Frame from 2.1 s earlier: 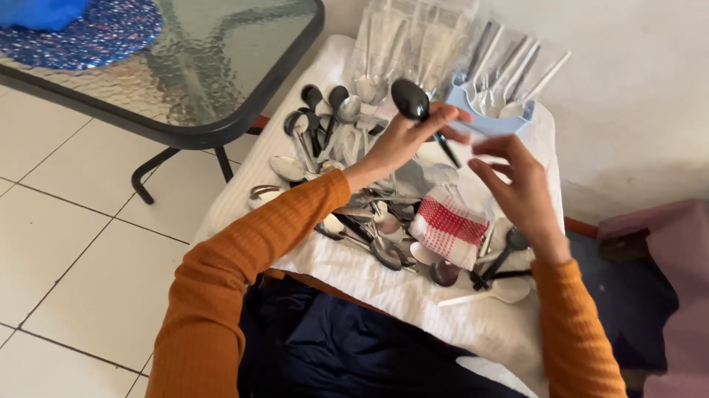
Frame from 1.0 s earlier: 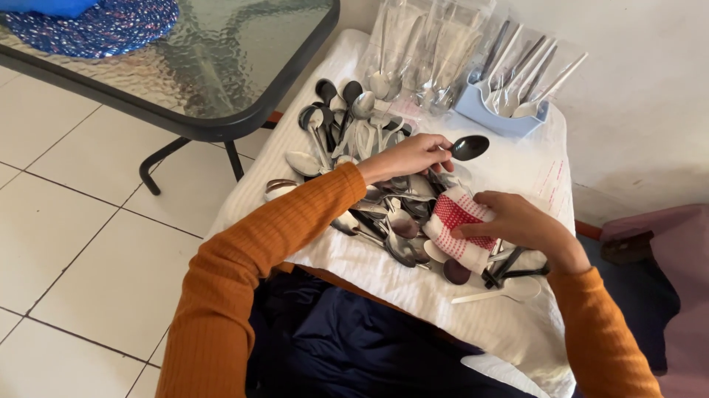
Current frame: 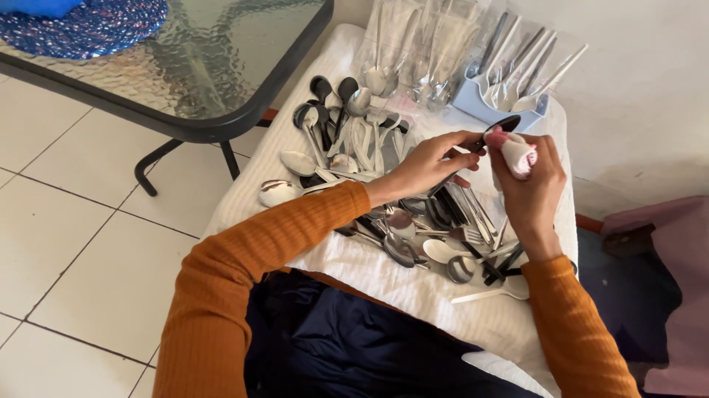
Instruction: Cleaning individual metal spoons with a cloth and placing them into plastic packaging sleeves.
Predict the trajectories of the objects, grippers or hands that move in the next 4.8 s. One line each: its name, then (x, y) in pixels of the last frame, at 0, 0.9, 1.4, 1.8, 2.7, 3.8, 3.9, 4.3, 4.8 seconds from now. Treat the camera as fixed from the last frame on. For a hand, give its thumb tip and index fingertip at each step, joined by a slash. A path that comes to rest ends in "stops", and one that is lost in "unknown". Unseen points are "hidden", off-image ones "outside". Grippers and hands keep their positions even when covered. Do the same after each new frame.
black spoon: (479, 144) (481, 142) (481, 144) (480, 145) (490, 156) (493, 147) (491, 145) (485, 130) (479, 135)
red and white checked cloth: (513, 153) (531, 139) (518, 151) (522, 152) (526, 164) (546, 150) (542, 151) (509, 156) (504, 154)
left hand: (478, 157)/(486, 137) (478, 154)/(489, 137) (482, 155)/(490, 133) (479, 157)/(487, 136) (479, 167)/(483, 162) (477, 166)/(498, 138) (475, 164)/(496, 135) (474, 154)/(485, 125) (465, 132)/(484, 123)
right hand: (488, 144)/(511, 137) (501, 129)/(522, 123) (499, 144)/(519, 136) (497, 143)/(514, 135) (527, 131)/(527, 138) (524, 136)/(541, 139) (513, 139)/(536, 138) (485, 151)/(498, 137) (492, 148)/(496, 134)

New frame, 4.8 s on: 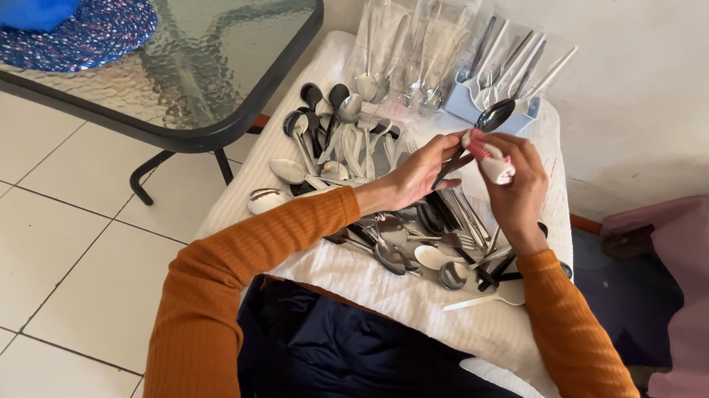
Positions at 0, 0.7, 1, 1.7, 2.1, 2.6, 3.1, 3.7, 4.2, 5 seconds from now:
black spoon: (468, 139) (459, 130) (465, 134) (477, 149) (475, 151) (478, 161) (477, 163) (480, 152) (472, 128) (472, 142)
red and white checked cloth: (490, 158) (457, 181) (470, 172) (515, 153) (542, 152) (517, 167) (517, 164) (498, 172) (519, 162) (494, 166)
left hand: (453, 136)/(473, 127) (452, 134)/(466, 120) (456, 136)/(472, 127) (460, 168)/(481, 144) (462, 164)/(480, 144) (464, 171)/(477, 166) (462, 174)/(472, 169) (460, 161)/(462, 161) (452, 139)/(460, 141) (461, 152)/(475, 141)
right hand: (480, 152)/(482, 138) (448, 182)/(448, 168) (464, 166)/(464, 152) (498, 147)/(512, 137) (547, 133)/(545, 128) (517, 134)/(516, 143) (508, 136)/(515, 143) (493, 146)/(500, 147) (505, 143)/(518, 147) (481, 152)/(486, 146)

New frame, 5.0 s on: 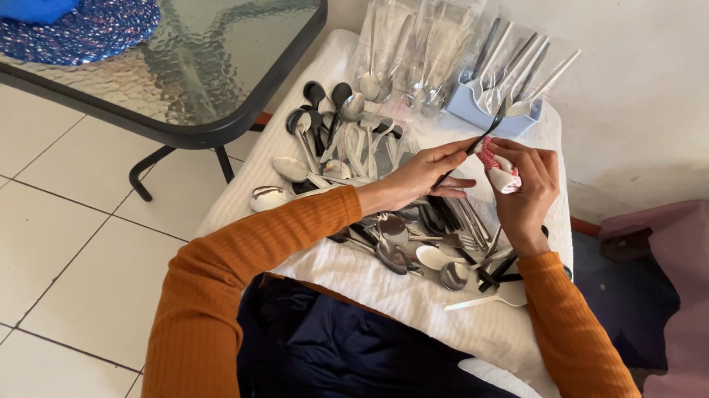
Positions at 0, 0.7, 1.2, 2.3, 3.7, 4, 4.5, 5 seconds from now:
black spoon: (476, 144) (471, 125) (483, 125) (549, 146) (580, 150) (573, 145) (549, 137) (525, 136)
red and white checked cloth: (498, 168) (472, 171) (452, 210) stops
clear plastic sleeve: hidden hidden hidden (459, 155) (454, 145) (426, 84) (468, 145) (438, 64)
left hand: (466, 153)/(479, 142) (459, 142)/(475, 125) (462, 143)/(476, 127) (428, 160)/(424, 145) (412, 125)/(416, 121) (413, 60)/(415, 44) (471, 155)/(476, 87) (421, 35)/(416, 21)
right hand: (486, 154)/(491, 148) (473, 157)/(474, 150) (472, 155)/(470, 138) (535, 155)/(532, 147) (549, 143)/(551, 148) (534, 142)/(544, 132) (509, 146)/(507, 148) (523, 144)/(507, 129)

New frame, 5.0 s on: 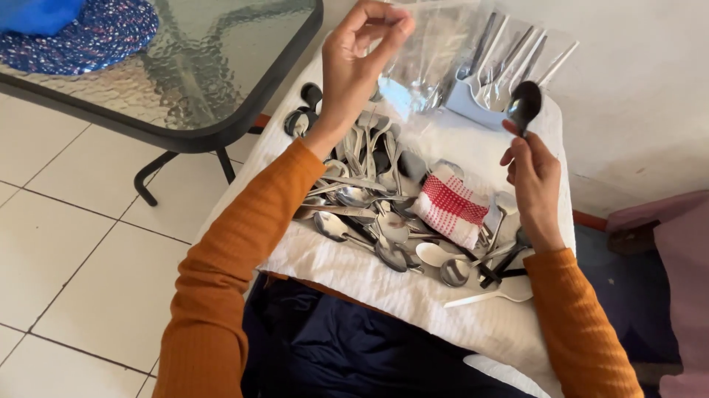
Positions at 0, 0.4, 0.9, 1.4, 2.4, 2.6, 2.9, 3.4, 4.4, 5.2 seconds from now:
black spoon: (521, 130) (536, 127) (528, 118) (510, 119) (480, 145) (480, 145) (475, 148) (470, 122) (454, 142) (434, 164)
clear plastic sleeve: (427, 61) (441, 133) (414, 126) (404, 106) (419, 147) (425, 151) (425, 151) (426, 116) (434, 155) (431, 165)
left hand: (408, 32)/(403, 19) (437, 105)/(434, 97) (424, 85)/(423, 76) (423, 65)/(418, 63) (452, 120)/(456, 109) (460, 126)/(466, 119) (463, 141)/(475, 120) (409, 90)/(428, 77) (438, 155)/(435, 144) (450, 165)/(446, 157)
right hand: (518, 139)/(503, 124) (530, 135)/(529, 126) (536, 141)/(542, 125) (533, 135)/(526, 127) (510, 139)/(535, 135) (500, 148)/(518, 147) (489, 149)/(499, 149) (516, 142)/(519, 133) (497, 149)/(506, 148) (463, 168)/(459, 162)

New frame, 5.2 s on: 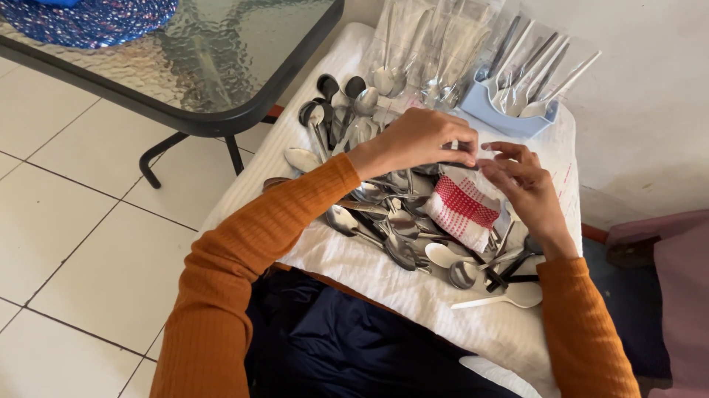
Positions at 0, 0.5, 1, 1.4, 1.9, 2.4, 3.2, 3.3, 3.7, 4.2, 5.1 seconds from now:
black spoon: (452, 165) (440, 155) (443, 154) (483, 123) (474, 124) (457, 133) (438, 155) stops
red and white checked cloth: (463, 209) (463, 209) (463, 209) (463, 209) (463, 209) (463, 209) (463, 209) (463, 209) (463, 209) (463, 209) (497, 179)
clear plastic sleeve: (449, 166) (448, 159) (458, 158) (505, 122) (519, 91) (504, 135) (476, 170) (476, 170) (476, 170) hidden hidden
black spoon: (520, 260) (520, 260) (520, 260) (520, 260) (520, 260) (520, 260) (520, 260) (522, 261) (566, 181) (453, 123) (444, 126)
left hand: (469, 167)/(465, 158) (474, 152)/(476, 132) (418, 152)/(417, 143) (445, 128)/(448, 121) (451, 142)/(460, 122) (432, 118)/(436, 119) (422, 138)/(438, 114) (425, 141)/(439, 118) (459, 138)/(466, 124) (455, 123)/(463, 134) (453, 127)/(456, 134)
right hand: (481, 170)/(477, 164) (477, 169)/(482, 160) (502, 154)/(506, 149) (560, 87)/(570, 95) (567, 29)/(581, 27) (577, 125)/(570, 127) (543, 225)/(560, 218) (539, 230)/(547, 223) (626, 152)/(615, 141) (498, 157)/(527, 131) (491, 185)/(487, 165)

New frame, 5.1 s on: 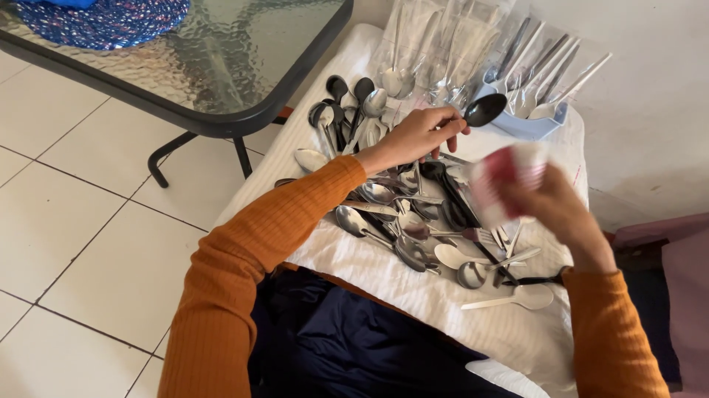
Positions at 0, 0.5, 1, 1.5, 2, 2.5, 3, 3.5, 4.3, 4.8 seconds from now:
red and white checked cloth: (507, 180) (524, 155) (552, 150) (574, 151) (559, 161) (548, 156) (516, 164) (475, 183) (570, 153) (548, 158)
black spoon: (456, 127) (486, 149) (491, 159) (496, 154) (505, 159) (505, 137) (500, 137) (499, 123) (509, 146) (509, 146)
left hand: (463, 128)/(465, 135) (484, 162)/(498, 137) (491, 169)/(507, 139) (491, 164)/(506, 146) (488, 174)/(503, 155) (488, 150)/(504, 136) (487, 147)/(504, 135) (481, 132)/(501, 118) (496, 168)/(517, 138) (495, 166)/(514, 138)
right hand: (501, 186)/(496, 166) (498, 149)/(522, 143) (528, 139)/(554, 137) (572, 134)/(571, 133) (550, 137)/(553, 139) (525, 145)/(537, 136) (503, 148)/(508, 141) (476, 172)/(475, 162) (552, 133)/(571, 139) (530, 143)/(545, 140)

